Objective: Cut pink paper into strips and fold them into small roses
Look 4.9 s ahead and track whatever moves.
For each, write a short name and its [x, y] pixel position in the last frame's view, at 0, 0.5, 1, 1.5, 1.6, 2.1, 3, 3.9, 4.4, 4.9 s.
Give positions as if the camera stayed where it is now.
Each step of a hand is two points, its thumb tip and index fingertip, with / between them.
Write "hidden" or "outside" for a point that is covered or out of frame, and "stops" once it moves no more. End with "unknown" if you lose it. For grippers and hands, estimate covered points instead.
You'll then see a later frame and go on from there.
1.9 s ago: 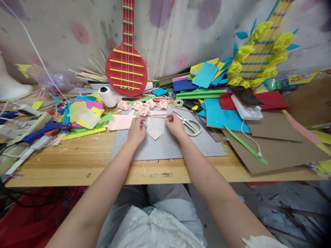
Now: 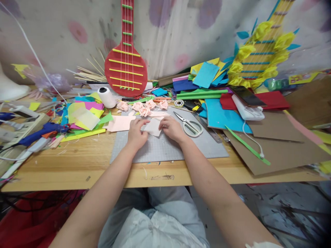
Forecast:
left hand: [144, 132]/[151, 122] [149, 134]/[151, 133] [152, 130]/[151, 133] [152, 132]/[151, 132] [152, 131]/[152, 131] [156, 132]/[153, 131] [142, 133]/[146, 125] [145, 135]/[151, 122] [143, 135]/[150, 121] [142, 134]/[148, 119]
right hand: [164, 128]/[159, 129] [156, 132]/[157, 133] [155, 129]/[158, 130] [156, 129]/[158, 127] [157, 129]/[157, 125] [159, 129]/[156, 125] [158, 131]/[156, 128] [160, 130]/[156, 127] [151, 137]/[150, 129] [151, 134]/[151, 127]

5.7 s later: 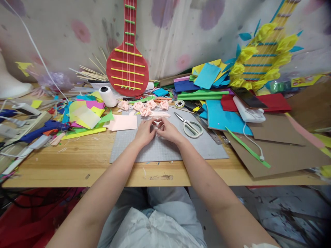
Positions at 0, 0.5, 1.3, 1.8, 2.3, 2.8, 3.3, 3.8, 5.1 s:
right hand: [157, 131]/[156, 123] [157, 129]/[157, 124] [156, 130]/[157, 125] [159, 130]/[157, 124] [156, 131]/[156, 124] [158, 131]/[157, 123] [159, 131]/[158, 124] [159, 131]/[157, 124] [155, 131]/[158, 114]

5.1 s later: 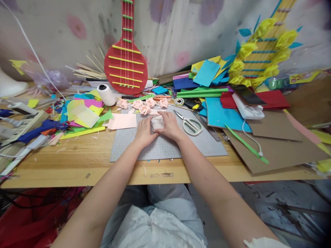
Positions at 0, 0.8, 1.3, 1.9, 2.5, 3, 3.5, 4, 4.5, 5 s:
pale pink paper piece: [158, 124] [158, 125] [157, 127] [159, 128] [154, 121] [149, 121] [146, 122] [146, 123] [149, 123] [149, 124]
left hand: [158, 133]/[153, 118] [157, 132]/[151, 114] [150, 127]/[148, 116] [153, 129]/[149, 117] [143, 121]/[149, 108] [140, 119]/[145, 109] [142, 114]/[139, 109] [137, 125]/[140, 116] [141, 129]/[145, 125] [145, 126]/[144, 122]
right hand: [154, 130]/[158, 112] [163, 115]/[166, 110] [165, 121]/[162, 118] [165, 120]/[165, 115] [168, 120]/[166, 111] [161, 125]/[155, 110] [156, 127]/[148, 114] [155, 128]/[151, 116] [156, 128]/[152, 122] [155, 127]/[153, 120]

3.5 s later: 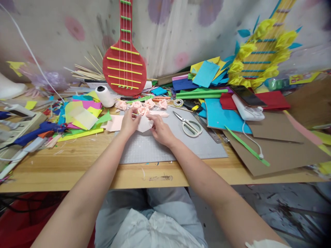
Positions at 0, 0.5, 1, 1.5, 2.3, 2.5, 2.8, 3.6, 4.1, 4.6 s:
pale pink paper piece: [145, 123] [145, 125] [148, 125] [148, 125] [148, 125] [149, 125] [149, 125] [148, 125] [150, 125] [152, 128]
left hand: [141, 116]/[138, 110] [135, 127]/[139, 118] [140, 131]/[143, 126] [144, 128]/[143, 123] [144, 128]/[143, 121] [144, 129]/[145, 127] [146, 128]/[146, 128] [140, 131]/[146, 129] [137, 123]/[137, 116] [145, 128]/[142, 119]
right hand: [154, 129]/[146, 116] [154, 129]/[150, 117] [155, 130]/[151, 124] [154, 128]/[152, 122] [154, 127]/[153, 125] [154, 127]/[152, 125] [154, 127]/[151, 127] [157, 130]/[152, 127] [165, 124]/[162, 120] [164, 125]/[161, 120]

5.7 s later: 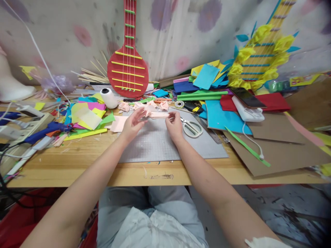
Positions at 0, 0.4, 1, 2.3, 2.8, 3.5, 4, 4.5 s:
pale pink paper piece: [154, 112] [153, 114] [152, 117] [152, 125] stops
left hand: [147, 122]/[146, 109] [158, 140]/[157, 117] [154, 138]/[159, 121] [145, 127]/[146, 123] [146, 126]/[144, 121] [145, 127]/[144, 120] [150, 128]/[148, 128] [142, 129]/[148, 128]
right hand: [167, 120]/[168, 115] [161, 124]/[160, 109] [162, 124]/[158, 114] [159, 127]/[159, 117] [159, 127]/[160, 116] [160, 126]/[157, 118] [154, 128]/[153, 122] [160, 127]/[155, 120]

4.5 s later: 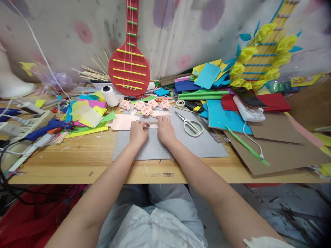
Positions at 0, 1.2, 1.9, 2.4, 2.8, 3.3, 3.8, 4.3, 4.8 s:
pale pink paper piece: [153, 125] [153, 128] [154, 129] [154, 127] [153, 126] [153, 127] [153, 127] [152, 117] [151, 123]
left hand: [143, 128]/[149, 126] [146, 122]/[147, 120] [149, 128]/[149, 124] [151, 129]/[152, 124] [148, 127]/[150, 125] [147, 129]/[150, 128] [151, 129]/[149, 123] [149, 119]/[148, 117] [150, 120]/[149, 123]
right hand: [161, 126]/[156, 118] [160, 121]/[158, 123] [159, 127]/[156, 123] [158, 130]/[156, 123] [160, 125]/[158, 124] [158, 128]/[157, 128] [157, 129]/[156, 125] [154, 124]/[155, 117] [151, 126]/[153, 121]

